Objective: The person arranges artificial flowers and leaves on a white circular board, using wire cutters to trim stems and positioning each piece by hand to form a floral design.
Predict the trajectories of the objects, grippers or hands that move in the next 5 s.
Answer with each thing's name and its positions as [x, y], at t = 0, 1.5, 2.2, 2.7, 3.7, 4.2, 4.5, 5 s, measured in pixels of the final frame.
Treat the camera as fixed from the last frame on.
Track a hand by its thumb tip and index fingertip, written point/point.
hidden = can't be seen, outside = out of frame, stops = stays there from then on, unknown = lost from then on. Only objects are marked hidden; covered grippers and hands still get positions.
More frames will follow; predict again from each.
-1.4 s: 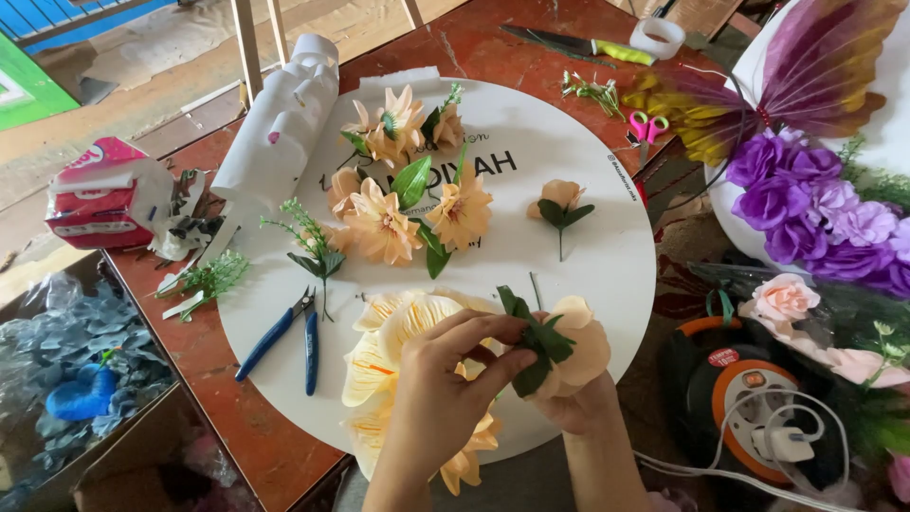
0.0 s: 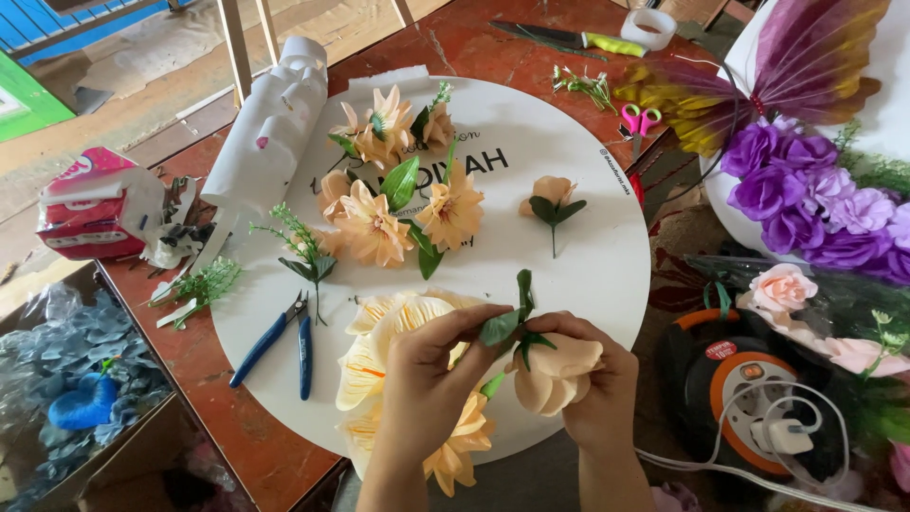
peach artificial rose: [555, 370] [538, 329] [498, 342] [484, 354] [498, 353] [484, 362] [489, 356] [495, 357]
dark green leaf sprig: [510, 316] [498, 333] [486, 371] [501, 390] [489, 389] [500, 395] stops
left hand: [494, 336]/[510, 318] [492, 310]/[475, 351] [422, 317]/[431, 302] [418, 315]/[427, 302] [427, 313]/[430, 303] [429, 316]/[435, 303] stops
right hand: [532, 357]/[534, 324] [538, 328]/[518, 299] [498, 347]/[496, 354] [483, 359]/[468, 354] [498, 352]/[514, 368] [483, 363]/[464, 358] [490, 355]/[494, 362] [497, 351]/[482, 329]

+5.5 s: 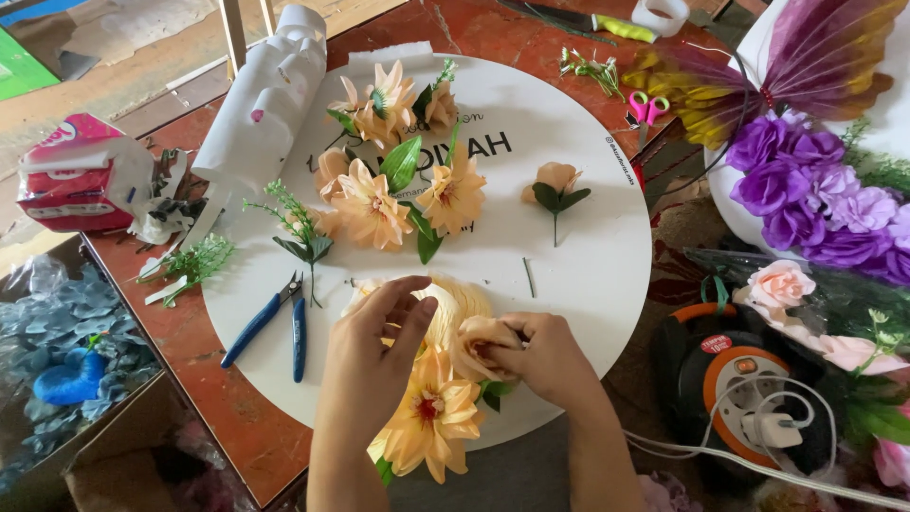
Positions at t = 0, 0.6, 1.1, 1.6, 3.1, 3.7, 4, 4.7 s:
peach artificial rose: [481, 348] [516, 331] [551, 326] [519, 327] [491, 342] [489, 345] [490, 346] [483, 353]
dark green leaf sprig: [493, 393] [478, 350] [505, 318] [476, 311] [310, 299] [312, 299] [312, 302] [314, 311]
left hand: [427, 304]/[433, 289] [426, 305]/[433, 290] [487, 335]/[495, 325] [470, 321]/[477, 307] [312, 307]/[315, 297] stops
right hand: [478, 348]/[482, 351] [509, 310]/[520, 352] [541, 317]/[530, 309] [518, 317]/[502, 307] [487, 342]/[487, 324] [496, 346]/[484, 336] [494, 345]/[505, 345] [478, 319]/[450, 300]

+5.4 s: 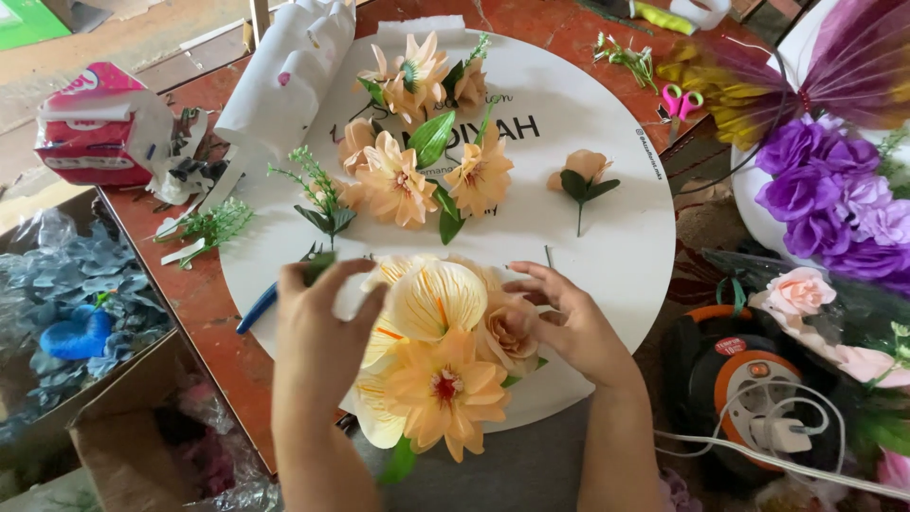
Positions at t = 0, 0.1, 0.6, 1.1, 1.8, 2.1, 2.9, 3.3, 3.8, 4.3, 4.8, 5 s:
peach artificial rose: [510, 331] [510, 331] [505, 331] [500, 323] [499, 309] [508, 320] stops
dark green leaf sprig: [318, 265] [352, 270] [378, 276] [201, 389] [161, 351] [184, 270] [189, 286] stops
left hand: [385, 293]/[374, 268] [425, 306]/[396, 273] [438, 336]/[405, 274] [219, 396]/[236, 352] [182, 345]/[138, 330] [176, 278]/[148, 264] [345, 347]/[346, 333] [418, 443]/[384, 404] [391, 423]/[387, 411] [383, 416]/[390, 403] [394, 436]/[397, 423] [395, 433]/[401, 425]
right hand: [516, 314]/[508, 268] [498, 339]/[506, 269] [499, 351]/[492, 299] [493, 330]/[484, 300] [496, 311]/[491, 286] [500, 315]/[495, 293] [544, 349]/[543, 333] [512, 373]/[543, 333] [507, 414]/[507, 403] [492, 383]/[517, 372] [498, 366]/[556, 350] [490, 358]/[544, 345]

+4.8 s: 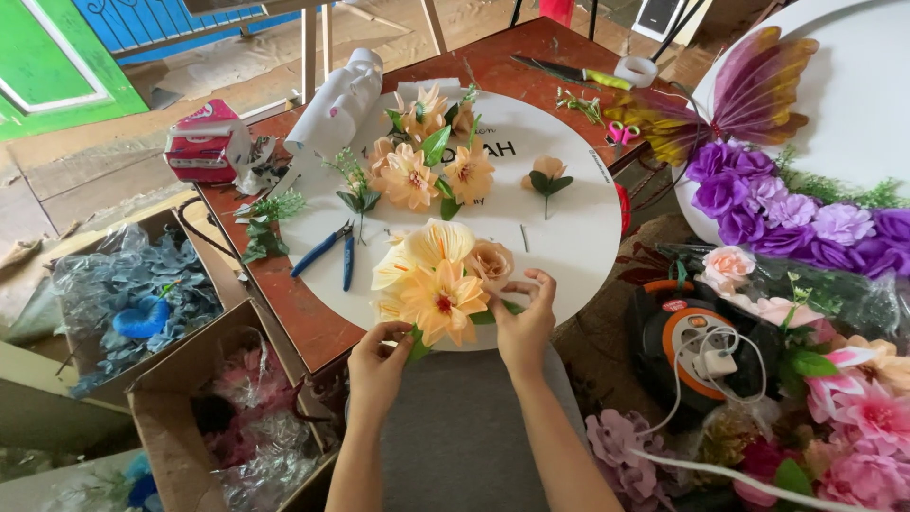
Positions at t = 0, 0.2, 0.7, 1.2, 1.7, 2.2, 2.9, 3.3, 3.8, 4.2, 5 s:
left hand: [408, 341]/[411, 331] [409, 337]/[414, 334] [405, 335]/[410, 331] [407, 337]/[413, 327] [387, 349]/[389, 342] [405, 242]/[380, 224] [394, 260]/[395, 242] [374, 311]/[376, 307] [363, 313]/[366, 294] [385, 304]/[395, 277] [393, 234]/[395, 245]
right hand: [486, 291]/[526, 275] [478, 274]/[514, 258] [504, 255]/[510, 251] [497, 282]/[515, 269] [522, 293]/[542, 274] [548, 296]/[555, 279] [524, 322]/[531, 298] [533, 323]/[548, 296] [546, 332]/[557, 307] [541, 284]/[549, 260] [435, 215]/[435, 223]

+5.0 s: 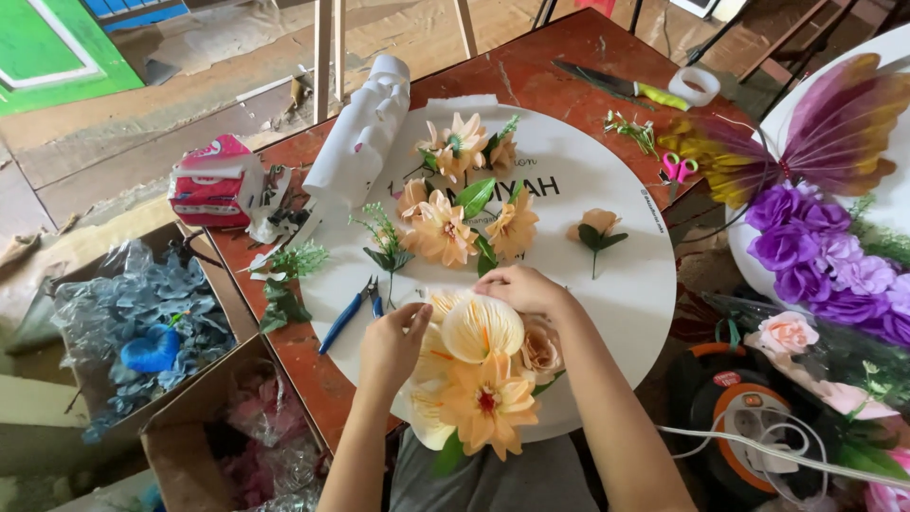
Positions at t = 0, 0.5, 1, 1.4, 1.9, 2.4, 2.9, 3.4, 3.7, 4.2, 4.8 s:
peach rose with leaves and green sprigs: [390, 246] [390, 246] [390, 246] [390, 246] [390, 246] [390, 246] [390, 246] [390, 246] [387, 240] [478, 360] [652, 414]
left hand: [429, 307]/[429, 312] [437, 316]/[447, 306] [431, 314]/[432, 301] [438, 317]/[433, 313] [426, 325]/[424, 334] [433, 325]/[432, 331] [448, 332]/[451, 301] [396, 288]/[388, 274] [388, 272]/[381, 262] [459, 407]/[459, 401] [583, 458]/[589, 454]
right hand: [477, 288]/[473, 290] [482, 297]/[476, 291] [506, 344]/[493, 306] [498, 281]/[496, 270] [448, 306]/[443, 295] [460, 303]/[464, 292] [508, 272]/[499, 268] [542, 298]/[523, 276] [636, 347]/[618, 321] [595, 438]/[586, 415] [621, 433]/[622, 409]

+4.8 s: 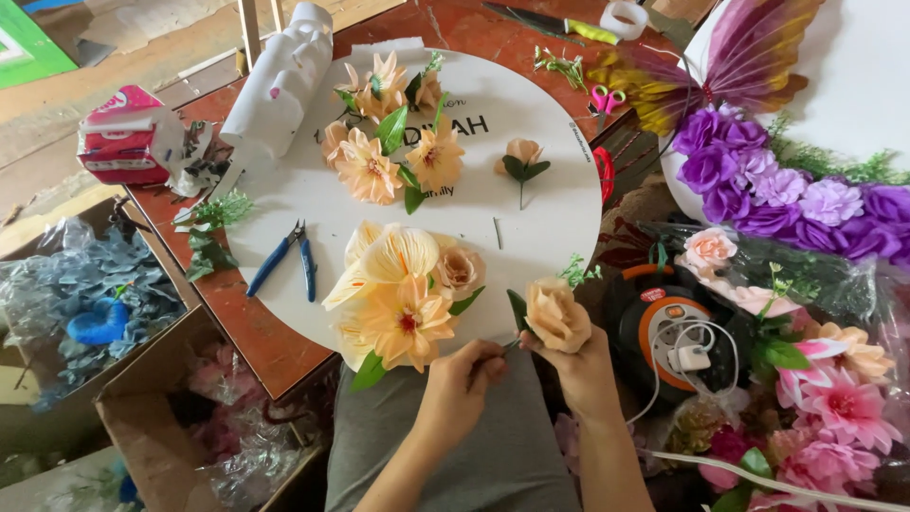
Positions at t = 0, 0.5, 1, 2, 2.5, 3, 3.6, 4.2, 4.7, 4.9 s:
peach rose with leaves and green sprigs: [555, 314] [577, 290] [586, 295] [551, 288] [576, 308] [560, 311] [458, 284] [246, 271] [257, 265] [261, 264]
peach rose with dark leaves: [522, 159] [522, 159] [522, 159] [522, 159] [522, 159] [522, 159] [517, 160] [498, 211] [521, 202] [539, 248]
left hand: [494, 362]/[501, 358] [501, 349]/[505, 349] [521, 351]/[527, 349] [519, 349]/[518, 363] [553, 337]/[545, 349] [551, 346]/[559, 355] [458, 334]/[447, 319] [273, 296]/[279, 299] [280, 291]/[285, 295] [283, 290]/[286, 289]
right hand: [531, 337]/[532, 315] [550, 310]/[558, 288] [562, 317]/[560, 299] [527, 326]/[541, 277] [576, 344]/[566, 312] [552, 327]/[550, 328] [517, 187]/[534, 136] [486, 237]/[498, 192] [503, 225]/[519, 193] [524, 275]/[552, 234]

